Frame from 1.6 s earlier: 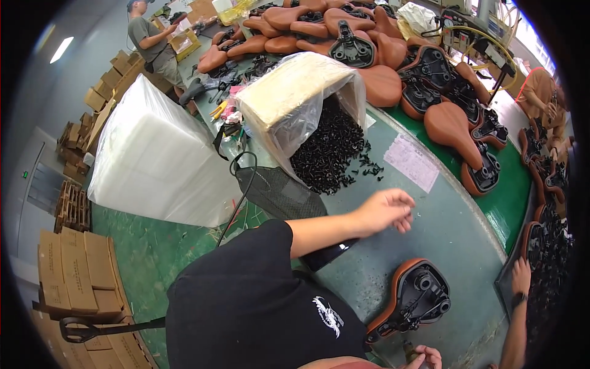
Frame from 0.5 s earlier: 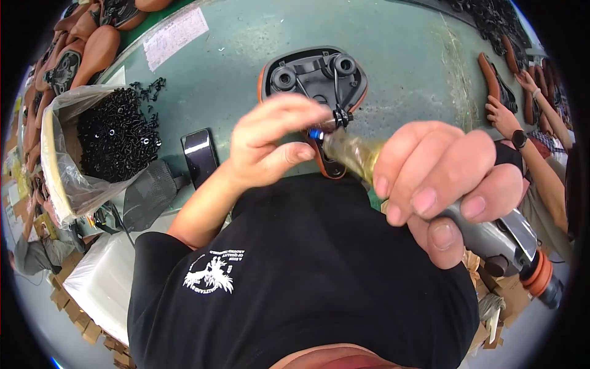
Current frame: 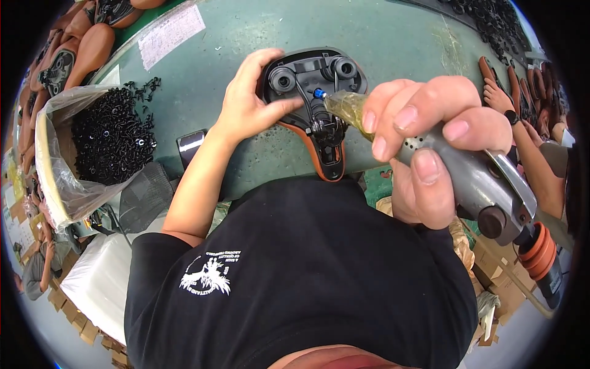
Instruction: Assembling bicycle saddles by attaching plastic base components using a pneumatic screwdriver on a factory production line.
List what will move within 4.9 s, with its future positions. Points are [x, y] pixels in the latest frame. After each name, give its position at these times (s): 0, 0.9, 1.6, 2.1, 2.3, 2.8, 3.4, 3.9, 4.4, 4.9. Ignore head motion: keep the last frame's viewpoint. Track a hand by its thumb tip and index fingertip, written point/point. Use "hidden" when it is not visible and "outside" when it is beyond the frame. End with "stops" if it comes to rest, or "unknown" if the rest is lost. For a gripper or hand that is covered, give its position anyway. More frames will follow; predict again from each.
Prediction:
pneumatic screwdriver: [447, 166] [322, 77] [452, 150] [513, 207] [500, 208] [492, 161] [413, 78] [494, 167] [433, 103] [378, 64]
brown bicycle saddle: [313, 97] [321, 113] [314, 98] [314, 98] [314, 98] [315, 108] [318, 112] [295, 75] [76, 21] [85, 34]
left hand: [294, 96]/[284, 66] [306, 85]/[293, 69] [159, 89]/[154, 88] [315, 127]/[323, 119] [322, 118]/[334, 130] [320, 84]/[342, 61] [335, 91]/[337, 66] [295, 58]/[300, 32] [132, 59]/[122, 56] [132, 90]/[121, 89]
right hand: [420, 158]/[467, 132] [267, 87]/[264, 73] [373, 132]/[397, 108] [457, 202]/[497, 179] [457, 201]/[501, 181] [450, 137]/[484, 109] [352, 65]/[365, 57] [444, 131]/[485, 109] [401, 89]/[414, 68] [336, 63]/[341, 39]

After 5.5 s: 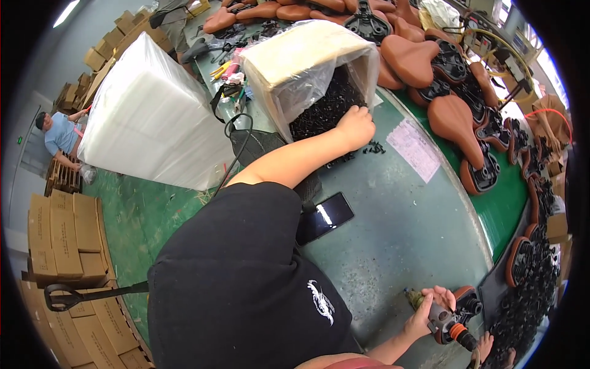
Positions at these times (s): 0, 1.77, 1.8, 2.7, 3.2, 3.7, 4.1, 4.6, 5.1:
pneumatic screwdriver: [439, 319] outside outside outside [439, 361] [432, 322] [419, 347] outside outside
brown bicycle saddle: [466, 304] [445, 315] [446, 316] [403, 308] [402, 304] [391, 312] [387, 305] [393, 306] [393, 306]
left hand: [365, 130]/[363, 129] [461, 302]/[466, 283] [459, 301]/[466, 283] [400, 287]/[422, 279] [407, 290]/[416, 280] [409, 297]/[417, 283] [404, 283]/[411, 270] [409, 179]/[413, 172] [373, 145]/[375, 144]
right hand: [430, 294]/[445, 289] outside outside outside [438, 351]/[461, 339] [427, 297]/[433, 300] [416, 340]/[440, 330] outside outside

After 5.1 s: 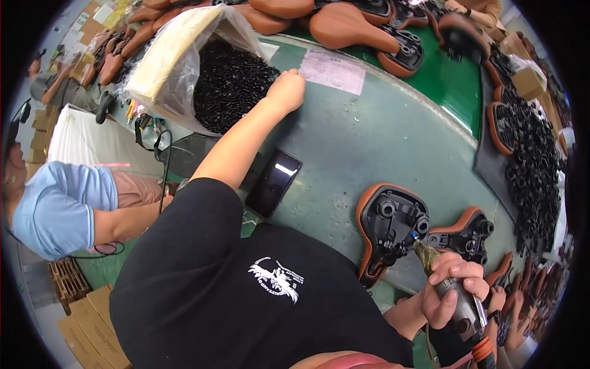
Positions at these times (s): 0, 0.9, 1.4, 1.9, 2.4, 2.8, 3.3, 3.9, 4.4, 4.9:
pneumatic screwdriver: [457, 300] [444, 292] [423, 317] [439, 304] [441, 249] [420, 240] [448, 288] [467, 335] [470, 318] [468, 327]
brown bicycle saddle: [390, 226] [390, 226] [390, 226] [390, 226] [390, 226] [390, 226] [390, 226] [390, 226] [390, 234] [390, 242]
left hand: [294, 91]/[297, 89] [383, 205]/[392, 201] [383, 234]/[397, 228] [397, 232]/[397, 236] [118, 64]/[111, 53] [114, 65]/[110, 57] [190, 6]/outside [401, 214]/[434, 193] [405, 227]/[420, 226] [397, 241]/[419, 224]
right hand: [448, 298]/[470, 282] [466, 313]/[489, 294] [449, 337]/[477, 324] [469, 325]/[488, 312] [480, 288]/[502, 265] [468, 292]/[490, 267] [476, 315]/[498, 297] [463, 353]/[487, 335] [460, 302]/[481, 291] [459, 312]/[480, 302]

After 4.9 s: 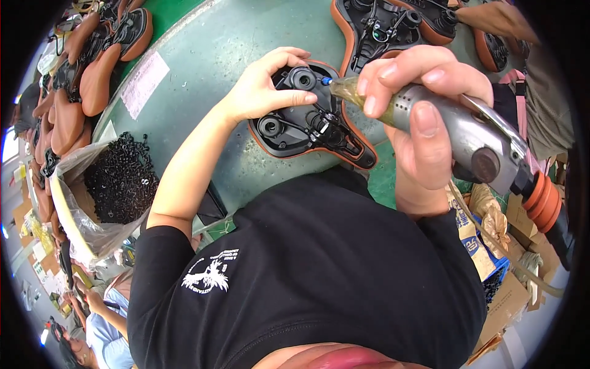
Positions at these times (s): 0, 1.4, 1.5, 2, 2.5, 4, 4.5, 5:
pneumatic screwdriver: [456, 134] [449, 132] [442, 118] [420, 84] [308, 88] [271, 115] stops
brown bicycle saddle: [306, 118] [243, 87] [181, 59] hidden hidden hidden hidden hidden
black mesh pouch with cable: [147, 241] [147, 241] [147, 241] [147, 241] [147, 241] [155, 235] [165, 224] [155, 266]
left hand: [309, 110]/[309, 72] [235, 63]/[231, 32] [161, 54]/[147, 45] [138, 134]/[131, 130] [163, 246]/[161, 245] [97, 259]/[95, 257] [142, 276]/[140, 274] [128, 297]/[121, 299]
right hand: [422, 116]/[434, 65] [457, 122]/[468, 78] [438, 109]/[444, 68] [404, 73]/[402, 62] [300, 92]/[301, 70] [207, 231]/[191, 231] [206, 245]/[190, 249] [188, 212]/[173, 214]

